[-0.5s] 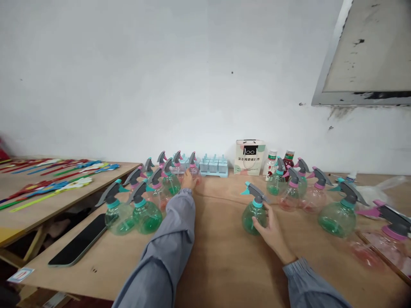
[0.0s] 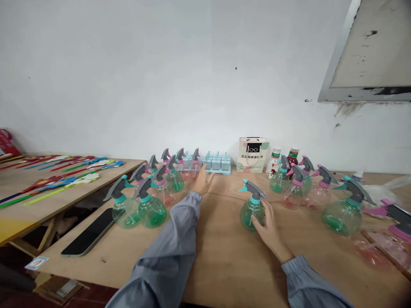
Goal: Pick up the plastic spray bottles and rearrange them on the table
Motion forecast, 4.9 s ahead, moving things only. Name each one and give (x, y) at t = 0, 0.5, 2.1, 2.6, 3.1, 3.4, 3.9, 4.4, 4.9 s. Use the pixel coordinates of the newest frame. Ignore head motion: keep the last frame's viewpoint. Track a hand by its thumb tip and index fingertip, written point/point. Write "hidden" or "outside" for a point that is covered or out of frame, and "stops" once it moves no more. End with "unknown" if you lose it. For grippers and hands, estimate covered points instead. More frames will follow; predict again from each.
green spray bottle with teal collar: (252, 210) (239, 216) (224, 229) (222, 228) (222, 228) (222, 228) (224, 226) (192, 202) (191, 200)
pink spray bottle: (294, 192) (295, 191) (260, 209) stops
left hand: (213, 175)/(208, 166) (242, 207)/(230, 185) (223, 202)/(231, 191) (223, 202)/(228, 194) unknown
right hand: (254, 213)/(259, 199) (281, 199)/(306, 190) (253, 217)/(266, 201) stops

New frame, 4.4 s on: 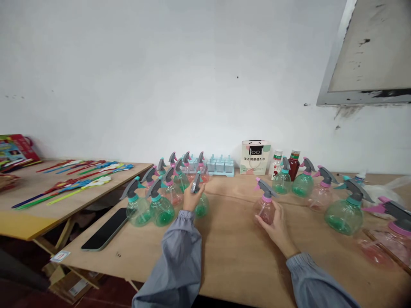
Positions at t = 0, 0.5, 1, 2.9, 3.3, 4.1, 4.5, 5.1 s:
green spray bottle with teal collar: (199, 200) (198, 198) (197, 185) (197, 179) stops
pink spray bottle: (265, 206) (266, 207) (266, 207) (224, 219) (226, 222) (229, 228) (227, 221) (227, 221)
green spray bottle with teal collar: (282, 180) (282, 180) (282, 180) hidden (275, 210) stops
left hand: (205, 184)/(202, 186) (196, 193)/(186, 183) (202, 188)/(192, 181) (225, 196)/(226, 190) (226, 201)/(227, 199) (230, 206)/(230, 202) (222, 201)/(223, 199) (222, 200)/(222, 198)

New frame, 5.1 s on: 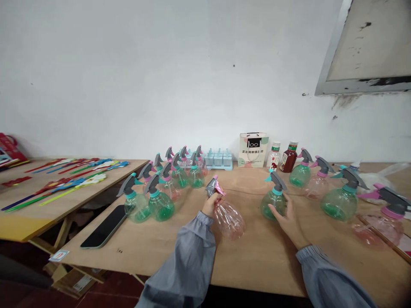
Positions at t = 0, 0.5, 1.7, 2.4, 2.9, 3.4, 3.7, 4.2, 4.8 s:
pink spray bottle: (227, 214) (192, 192) (191, 184) stops
green spray bottle with teal collar: (274, 201) (274, 202) (240, 209) (231, 213) (230, 215) (233, 219) stops
pink spray bottle: (382, 223) (382, 223) (382, 223) (300, 205) (271, 198) (266, 196) stops
left hand: (222, 194)/(222, 192) (197, 179)/(195, 178) (248, 198)/(234, 179) (233, 195)/(233, 185) (229, 195)/(233, 186) (231, 195)/(234, 190) stops
right hand: (271, 205)/(281, 192) (270, 205)/(280, 192) (257, 226)/(260, 201) unknown

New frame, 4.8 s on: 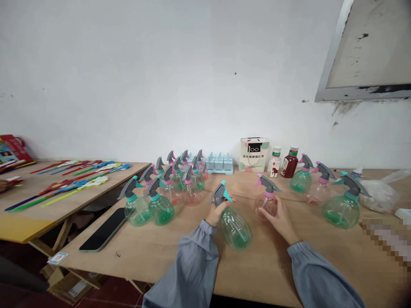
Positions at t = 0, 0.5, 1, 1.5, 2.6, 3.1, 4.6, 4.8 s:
green spray bottle with teal collar: (234, 222) (202, 209) (183, 210) stops
pink spray bottle: (267, 201) (267, 202) (268, 202) (266, 202) (231, 214) (232, 217) (235, 219) (236, 219)
green spray bottle with teal collar: (344, 207) (344, 207) (344, 207) (344, 207) hidden (278, 205) (272, 206) (272, 205)
left hand: (231, 200)/(233, 197) (205, 195)/(205, 195) (185, 193)/(179, 190) (184, 191)/(159, 186) (235, 202)/(229, 183) (233, 195)/(231, 188) stops

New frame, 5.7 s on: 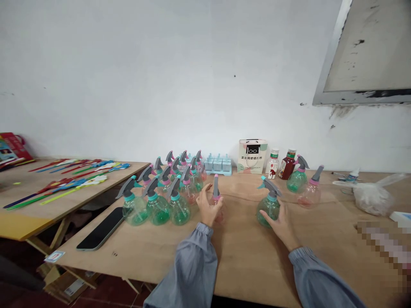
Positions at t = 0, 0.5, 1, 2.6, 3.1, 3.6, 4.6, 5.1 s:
pink spray bottle: (216, 204) (217, 179) (213, 168) stops
green spray bottle with teal collar: (268, 207) (268, 208) (265, 208) (225, 222) (225, 222) (227, 222) (222, 223) (212, 202)
pink spray bottle: (310, 191) (310, 191) (310, 191) (287, 196) (262, 206) stops
left hand: (221, 196)/(212, 184) (222, 187)/(212, 178) (220, 174)/(210, 168) (225, 201)/(228, 196) (226, 203)/(229, 196) (224, 201)/(227, 198) (227, 202)/(230, 198) (219, 190)/(212, 179)
right hand: (262, 211)/(274, 197) (261, 210)/(273, 197) (260, 212)/(270, 200) (275, 201)/(288, 194) (257, 215)/(264, 200) stops

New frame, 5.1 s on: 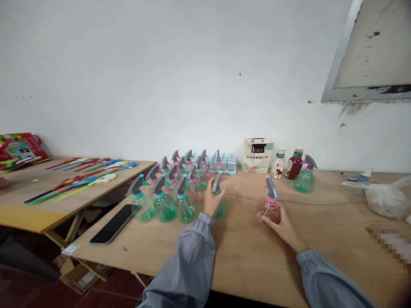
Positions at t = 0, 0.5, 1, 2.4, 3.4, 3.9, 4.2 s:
green spray bottle with teal collar: (218, 200) (217, 187) (218, 177) stops
pink spray bottle: (269, 207) (268, 207) (266, 208) (230, 217) (231, 223) (231, 219) (230, 219)
green spray bottle with pink collar: (305, 178) (305, 178) (305, 178) (289, 195) (272, 208) stops
left hand: (225, 188)/(217, 178) (220, 191)/(212, 182) (231, 183)/(222, 174) (235, 201)/(238, 192) (232, 203)/(235, 200) stops
right hand: (264, 216)/(270, 201) (263, 216)/(269, 201) (260, 218)/(267, 202) (282, 198)/(294, 191) (268, 215)/(277, 201) stops

